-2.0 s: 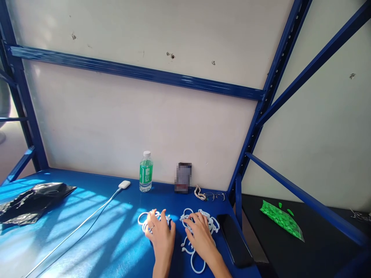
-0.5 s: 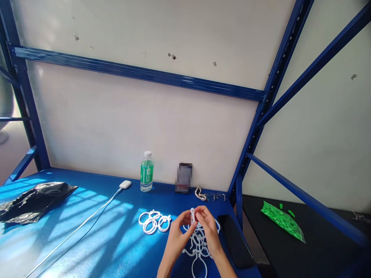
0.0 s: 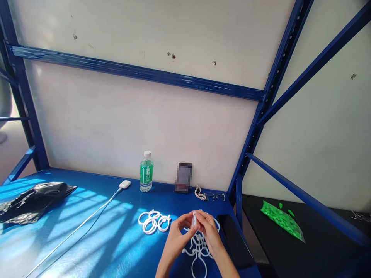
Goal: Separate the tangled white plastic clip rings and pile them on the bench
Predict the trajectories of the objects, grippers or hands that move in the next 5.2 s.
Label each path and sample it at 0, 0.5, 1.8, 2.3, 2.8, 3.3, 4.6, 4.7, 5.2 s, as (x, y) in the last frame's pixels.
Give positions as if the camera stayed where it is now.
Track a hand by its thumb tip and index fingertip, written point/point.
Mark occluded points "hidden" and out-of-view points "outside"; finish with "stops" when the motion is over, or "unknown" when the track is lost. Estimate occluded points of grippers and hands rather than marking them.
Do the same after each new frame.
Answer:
white plastic clip ring: (194, 221) (195, 223) (160, 235) stops
white plastic clip ring: hidden hidden (187, 221) (186, 214) (192, 222) (193, 222) (184, 213) (173, 212) (148, 222)
left hand: (198, 224)/(198, 214) (199, 226)/(198, 218) (179, 215)/(180, 209) (189, 214)/(186, 206) (197, 223)/(196, 218) (198, 223)/(197, 220) (189, 209)/(187, 209) (179, 209)/(176, 206) (166, 214)/(167, 208)
right hand: (196, 212)/(190, 215) (196, 212)/(192, 220) (190, 222)/(188, 226) (189, 216)/(187, 219) (192, 213)/(188, 216) (195, 212)/(190, 216) (197, 208)/(192, 209) (195, 212)/(192, 213) (195, 227)/(192, 230)

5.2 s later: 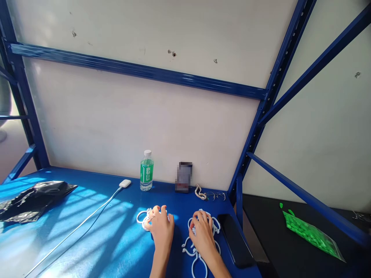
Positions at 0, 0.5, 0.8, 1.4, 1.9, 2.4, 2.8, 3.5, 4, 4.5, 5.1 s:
white plastic clip ring: (192, 224) (193, 215) (192, 211) (192, 211) (193, 216) (192, 217) (192, 218) (158, 216) hidden hidden hidden
white plastic clip ring: hidden hidden hidden hidden hidden hidden hidden (203, 215) (202, 215) (195, 216) (196, 215)
left hand: (166, 213)/(167, 208) (192, 211)/(192, 218) (191, 208)/(190, 214) (189, 207)/(190, 212) (200, 215)/(200, 211) (199, 215)/(200, 219) (199, 215)/(200, 219) (166, 212)/(164, 212) (174, 208)/(173, 206) (192, 217)/(194, 211) (200, 221)/(195, 228)
right hand: (195, 227)/(192, 230) (194, 219)/(192, 221) (197, 213)/(194, 207) (197, 211)/(195, 209) (200, 209)/(197, 212) (200, 209)/(198, 216) (200, 210)/(199, 217) (205, 214)/(203, 211) (203, 214)/(199, 213) (194, 212)/(192, 211) (198, 208)/(195, 207)

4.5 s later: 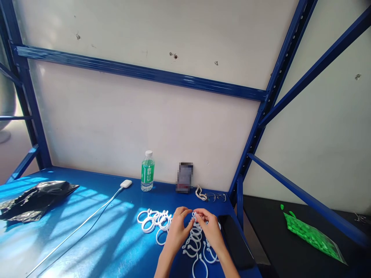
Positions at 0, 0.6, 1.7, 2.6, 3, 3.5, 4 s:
white plastic clip ring: (195, 217) (197, 216) (188, 211) (164, 222) stops
left hand: (193, 217)/(194, 212) (200, 222)/(196, 228) (188, 207)/(190, 214) (200, 220)/(198, 209) (198, 222)/(199, 211) (199, 223)/(199, 215) (198, 223)/(198, 215)
right hand: (195, 213)/(192, 212) (199, 209)/(196, 208) (201, 208)/(201, 208) (197, 211)/(196, 211) (197, 212)/(195, 210) (198, 211)/(197, 212) (198, 212)/(196, 213)

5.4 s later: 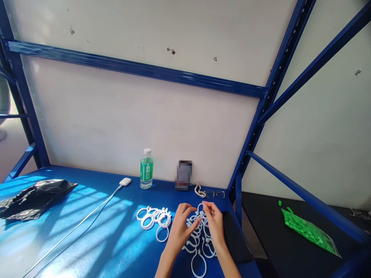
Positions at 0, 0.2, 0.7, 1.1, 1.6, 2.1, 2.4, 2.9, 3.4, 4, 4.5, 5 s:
white plastic clip ring: (202, 210) (199, 210) (191, 212) (190, 213) (191, 211) (183, 214) (176, 220) stops
left hand: (199, 217)/(198, 211) (195, 212)/(196, 212) (191, 208)/(192, 215) (191, 208)/(189, 219) (192, 207)/(190, 218) (181, 208)/(181, 216) (171, 210)/(172, 212) (184, 211)/(187, 209) (191, 210)/(192, 216) (194, 210)/(193, 222) (195, 211)/(193, 224) (194, 210)/(192, 220)
right hand: (204, 204)/(201, 203) (202, 204)/(200, 205) (194, 209)/(188, 208) (194, 210)/(191, 217) (196, 208)/(193, 217) (197, 211)/(192, 207) (200, 218)/(195, 218) (201, 212)/(197, 216) (198, 207)/(194, 211) (200, 208)/(196, 222) (201, 208)/(197, 225) (200, 208)/(195, 218)

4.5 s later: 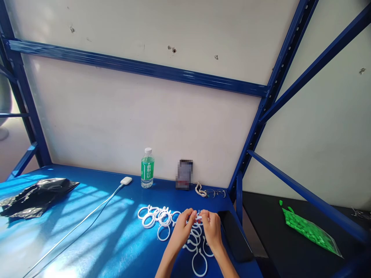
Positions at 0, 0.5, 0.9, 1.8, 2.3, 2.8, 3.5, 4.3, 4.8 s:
white plastic clip ring: (197, 215) (194, 214) (177, 213) (175, 214) (175, 214) (175, 214) (175, 214) hidden hidden
white plastic clip ring: hidden hidden hidden (195, 218) (196, 211) (196, 212) (197, 214) (193, 211) (176, 212)
left hand: (196, 210)/(194, 223) (194, 209)/(193, 219) (176, 207)/(176, 213) (180, 208)/(181, 210) (189, 203)/(191, 224) (190, 205)/(189, 222) (195, 209)/(191, 225) (191, 206)/(188, 219) (175, 210)/(175, 216)
right hand: (202, 207)/(198, 224) (200, 207)/(195, 217) (199, 219)/(194, 218) (196, 213)/(195, 218) (199, 207)/(196, 212) (197, 209)/(192, 213) (199, 208)/(200, 211) (197, 207)/(196, 206) (194, 231)/(195, 232)

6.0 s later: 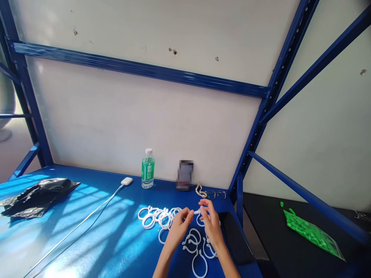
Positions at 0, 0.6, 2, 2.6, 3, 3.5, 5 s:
white plastic clip ring: (199, 212) (201, 218) (181, 213) (186, 210) stops
white plastic clip ring: (201, 220) hidden (201, 218) (196, 216) (198, 216) (197, 217) (179, 218)
left hand: (194, 209)/(191, 221) (202, 218)/(198, 230) (177, 211)/(177, 213) (187, 204)/(191, 218) (193, 207)/(192, 220) (197, 211)/(193, 224) (184, 209)/(184, 214)
right hand: (201, 206)/(198, 204) (203, 204)/(199, 223) (205, 221)/(201, 224) (199, 212)/(199, 218) (200, 207)/(195, 214) (200, 210)/(199, 223) (197, 230)/(195, 231)

